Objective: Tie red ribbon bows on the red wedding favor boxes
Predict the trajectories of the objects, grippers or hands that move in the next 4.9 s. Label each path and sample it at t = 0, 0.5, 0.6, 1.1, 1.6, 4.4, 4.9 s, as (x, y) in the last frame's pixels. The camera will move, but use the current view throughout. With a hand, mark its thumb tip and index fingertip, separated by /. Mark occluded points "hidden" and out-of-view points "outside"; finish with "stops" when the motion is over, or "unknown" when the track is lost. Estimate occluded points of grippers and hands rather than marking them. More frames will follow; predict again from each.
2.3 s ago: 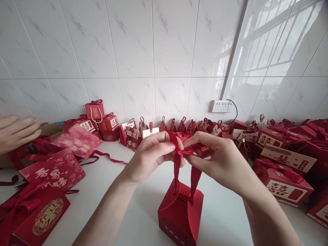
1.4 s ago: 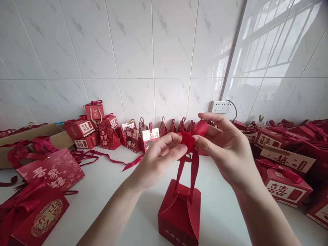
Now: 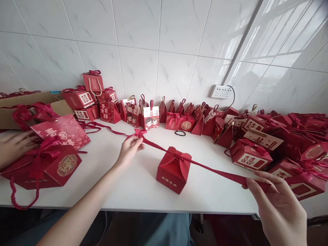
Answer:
small red favor box with gold lettering: (173, 171) (174, 170) (173, 171) (174, 170) (171, 169) (169, 160) (169, 160)
red satin ribbon: (178, 156) (177, 160) (176, 160) (176, 159) (172, 158) (169, 153) (169, 153)
left hand: (144, 138)/(141, 141) (142, 141)/(138, 144) (141, 141)/(137, 144) (152, 151)/(152, 146) (164, 161)/(158, 166) (157, 149)/(154, 154) (157, 149)/(154, 154)
right hand: (247, 177)/(252, 173) (249, 190)/(256, 185) (248, 191)/(255, 187) (227, 178)/(225, 179) (181, 159)/(186, 168) unknown

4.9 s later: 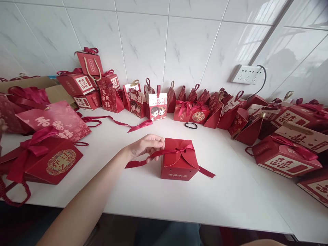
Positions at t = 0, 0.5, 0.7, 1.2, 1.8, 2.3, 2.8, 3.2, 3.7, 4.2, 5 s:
red satin ribbon: (179, 150) (179, 150) (178, 152) (178, 150) (177, 151) (178, 153) (177, 151) (179, 151) (178, 150) (179, 150) (173, 141)
left hand: (164, 146)/(160, 151) (166, 152)/(161, 153) (166, 151)/(157, 156) (168, 145)/(158, 155) (166, 149)/(151, 152) (165, 151)/(149, 151) (163, 150)/(156, 153) (164, 154)/(164, 145) (165, 144)/(159, 160) (167, 143)/(164, 142) (171, 142)/(167, 145)

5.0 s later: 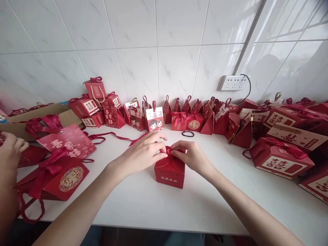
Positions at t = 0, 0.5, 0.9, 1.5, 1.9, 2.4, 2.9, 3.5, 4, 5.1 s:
red satin ribbon: (169, 152) (168, 152) (168, 153) (168, 152) (170, 153) (173, 154) (173, 157) (173, 153) (174, 154) (170, 155)
left hand: (166, 153)/(163, 155) (171, 151)/(170, 155) (174, 147)/(170, 151) (171, 146)/(168, 147) (169, 154)/(169, 155) (175, 151)/(178, 156) (174, 151)/(176, 160) (173, 149)/(169, 154) (168, 151)/(162, 158) (165, 156)/(156, 162)
right hand: (173, 151)/(169, 152) (171, 153)/(168, 156) (171, 152)/(165, 156) (170, 151)/(167, 155) (174, 152)/(172, 153) (174, 150)/(176, 151) (177, 158)/(177, 158) (178, 154)/(175, 158) (183, 161)/(181, 165) (172, 157)/(181, 166)

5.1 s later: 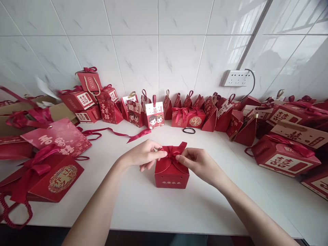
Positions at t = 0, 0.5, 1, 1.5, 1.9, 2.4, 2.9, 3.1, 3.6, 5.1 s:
small red favor box with gold lettering: (172, 170) (178, 169) (178, 167) (176, 166) (177, 166) (176, 165) (177, 165) (178, 167) (180, 172) (176, 160)
red satin ribbon: (173, 153) (177, 154) (177, 153) (176, 153) (177, 152) (175, 153) (178, 153) (178, 154) (181, 158) (176, 147)
left hand: (167, 154)/(157, 161) (169, 155)/(162, 163) (168, 153)/(160, 163) (171, 147)/(160, 156) (170, 148)/(160, 157) (169, 151)/(160, 158) (167, 155)/(156, 161) (167, 157)/(157, 163) (170, 164)/(159, 166) (168, 145)/(159, 154)
right hand: (175, 155)/(184, 165) (181, 150)/(190, 161) (185, 150)/(191, 159) (184, 162)/(187, 160) (185, 160)/(193, 162) (185, 153)/(196, 163) (191, 154)/(203, 155) (190, 157)/(203, 159) (186, 142)/(189, 150) (185, 151)/(187, 154)

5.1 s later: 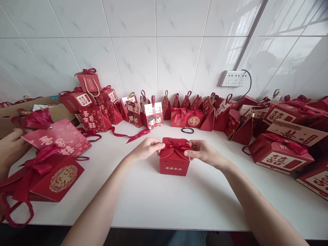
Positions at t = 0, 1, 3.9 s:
small red favor box with gold lettering: (174, 159) (175, 159) (170, 151)

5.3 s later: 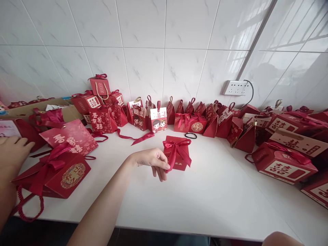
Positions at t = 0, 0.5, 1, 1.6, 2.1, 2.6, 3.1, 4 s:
small red favor box with gold lettering: (176, 154) (176, 154) (176, 154) (176, 154) (176, 154) (175, 157) (175, 158) (183, 162)
red satin ribbon: (176, 146) (176, 145) (177, 145) (177, 148) (176, 147) (174, 149) (176, 148) (182, 152)
left hand: (173, 169)/(164, 172) (173, 169)/(164, 173) (174, 171)/(166, 174) (168, 150)/(164, 157) (169, 142)/(168, 145) (168, 140)/(164, 142) (168, 139)/(162, 147) (175, 145)/(167, 153)

